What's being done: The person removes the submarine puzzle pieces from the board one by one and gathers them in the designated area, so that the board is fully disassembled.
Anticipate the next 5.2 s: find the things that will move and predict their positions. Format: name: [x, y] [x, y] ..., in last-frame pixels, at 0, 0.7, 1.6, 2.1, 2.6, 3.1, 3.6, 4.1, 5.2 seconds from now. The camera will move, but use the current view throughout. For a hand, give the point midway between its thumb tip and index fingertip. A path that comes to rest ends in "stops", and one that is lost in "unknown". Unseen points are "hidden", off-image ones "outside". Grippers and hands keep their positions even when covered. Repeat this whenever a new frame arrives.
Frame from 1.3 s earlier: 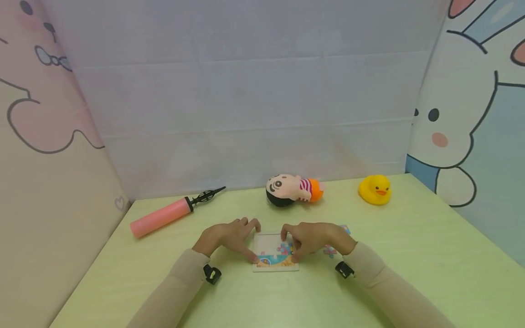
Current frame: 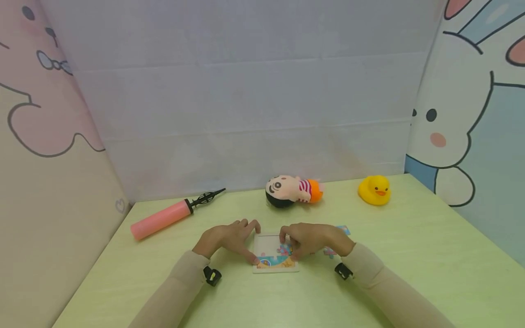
pink and blue puzzle piece: [285, 249] [285, 250] [302, 245] [317, 242] [337, 243] [349, 247] stops
right hand: [286, 252] [287, 252] [298, 243] [314, 243] [336, 241] [344, 244] [343, 239] [312, 232] [272, 261]

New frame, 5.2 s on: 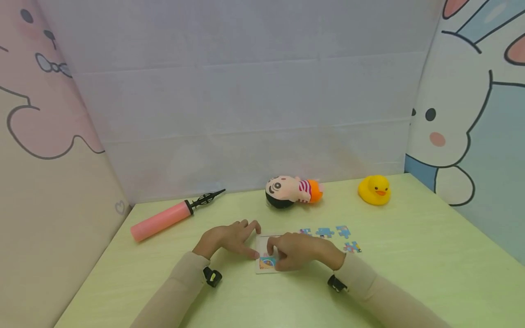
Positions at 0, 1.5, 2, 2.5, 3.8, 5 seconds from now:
square wooden puzzle board: [276, 254] [278, 265] [277, 267] [277, 264] [278, 264] [276, 256]
orange and blue corner puzzle piece: [265, 262] [262, 267] [262, 267] [266, 269] [275, 255] [296, 254]
right hand: [273, 262] [267, 263] [263, 268] [268, 270] [273, 252] [295, 248]

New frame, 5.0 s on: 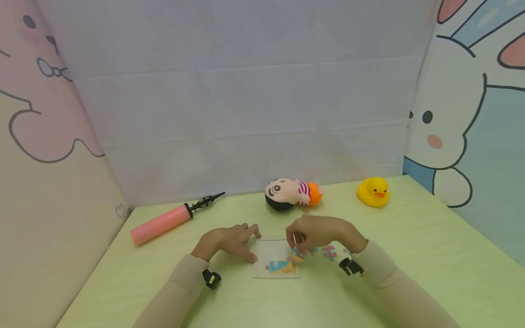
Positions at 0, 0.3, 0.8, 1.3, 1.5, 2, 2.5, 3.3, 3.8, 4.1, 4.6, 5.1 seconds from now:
orange and blue corner puzzle piece: [295, 256] [308, 262] [312, 269] stops
mostly blue edge puzzle piece: [276, 267] [276, 267] [276, 267] [276, 267] [276, 267] [273, 268] [275, 268] [309, 261] [329, 266] [334, 268] stops
right hand: [295, 249] [307, 257] [309, 261] [295, 256] [286, 260] [278, 270] [279, 265] [313, 256] [331, 260] [336, 262] [334, 259] [306, 256]

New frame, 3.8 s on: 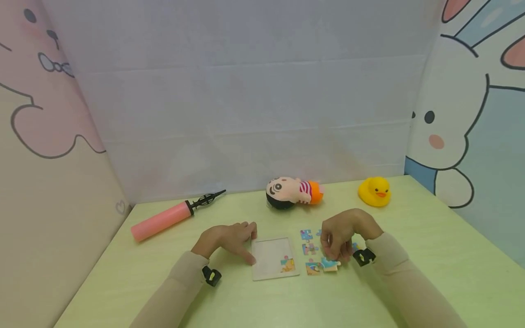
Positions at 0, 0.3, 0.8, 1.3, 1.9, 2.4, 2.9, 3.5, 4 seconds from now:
yellow and blue corner puzzle piece: [288, 264] [288, 264] [288, 264] [288, 264] [287, 264] [287, 264] [294, 255] [342, 253] [358, 262]
right hand: [332, 259] [337, 261] [335, 258] [307, 255] [288, 262] [285, 255] [297, 248] [338, 245] [349, 253]

